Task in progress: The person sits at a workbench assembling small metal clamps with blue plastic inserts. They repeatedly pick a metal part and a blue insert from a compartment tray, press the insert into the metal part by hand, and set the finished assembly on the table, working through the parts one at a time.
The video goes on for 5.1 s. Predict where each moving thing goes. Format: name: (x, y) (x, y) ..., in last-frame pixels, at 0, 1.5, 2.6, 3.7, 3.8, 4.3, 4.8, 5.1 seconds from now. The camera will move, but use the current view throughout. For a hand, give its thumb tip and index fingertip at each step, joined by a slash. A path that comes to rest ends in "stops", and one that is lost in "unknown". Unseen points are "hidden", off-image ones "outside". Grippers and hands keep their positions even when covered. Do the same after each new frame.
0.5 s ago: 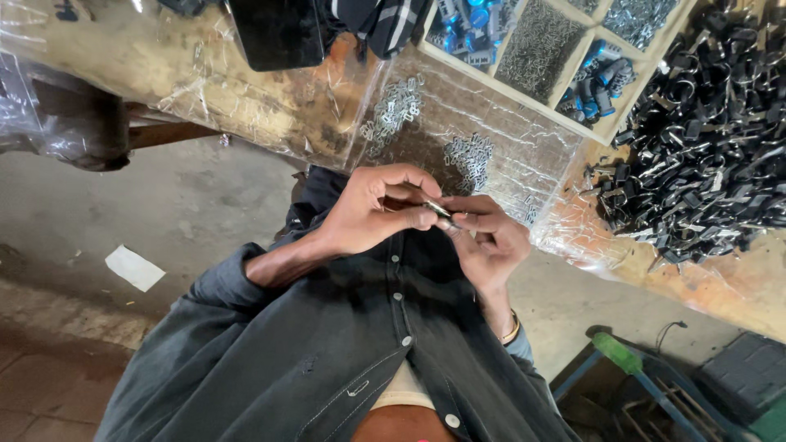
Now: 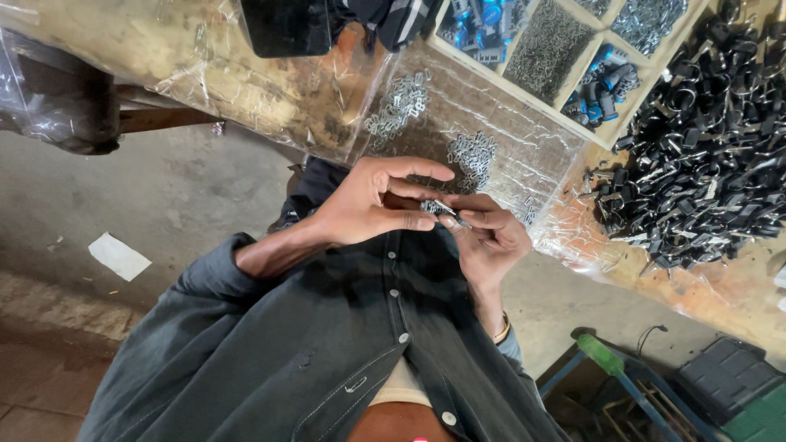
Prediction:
small metal lock cylinder with blue cap: (434, 207) (412, 186) (407, 160) (409, 159) (409, 159) (409, 163) (413, 172) (413, 179)
metal key with black head: (457, 219) (450, 192) (394, 165) (393, 164) (392, 164) (412, 178) (433, 194) (437, 195)
left hand: (428, 224)/(449, 176) (406, 197)/(407, 177) (396, 177)/(389, 173) (395, 177)/(394, 168) (396, 176)/(395, 168) (405, 178)/(399, 160) (406, 190)/(403, 168) (407, 202)/(402, 171)
right hand: (450, 215)/(469, 217) (446, 203)/(457, 190) (410, 180)/(403, 166) (415, 178)/(403, 168) (415, 180)/(403, 168) (448, 184)/(441, 172) (409, 192)/(421, 166) (417, 196)/(424, 174)

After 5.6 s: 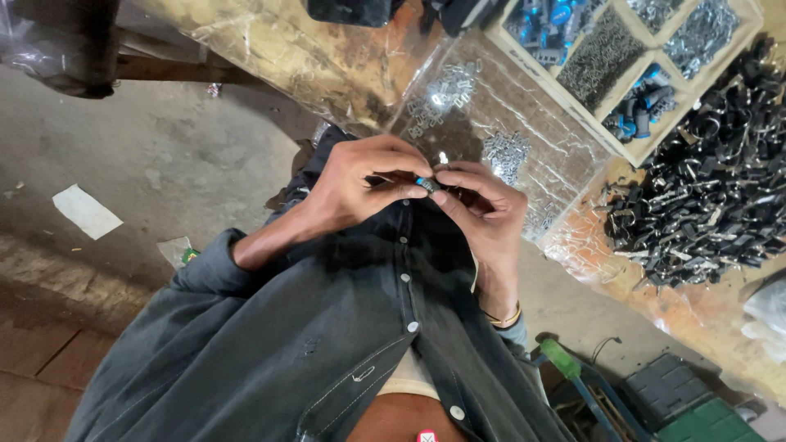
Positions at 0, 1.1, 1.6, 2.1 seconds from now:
small metal lock cylinder with blue cap: (426, 184) (322, 83) (309, 79) (307, 69)
metal key with black head: (446, 169) (330, 71) hidden hidden
left hand: (419, 193)/(427, 168) (327, 104)/(313, 79) (324, 99)/(309, 83) (320, 95)/(307, 76)
right hand: (437, 195)/(442, 174) (336, 80)/(330, 58) (313, 81)/(304, 61) (313, 72)/(295, 49)

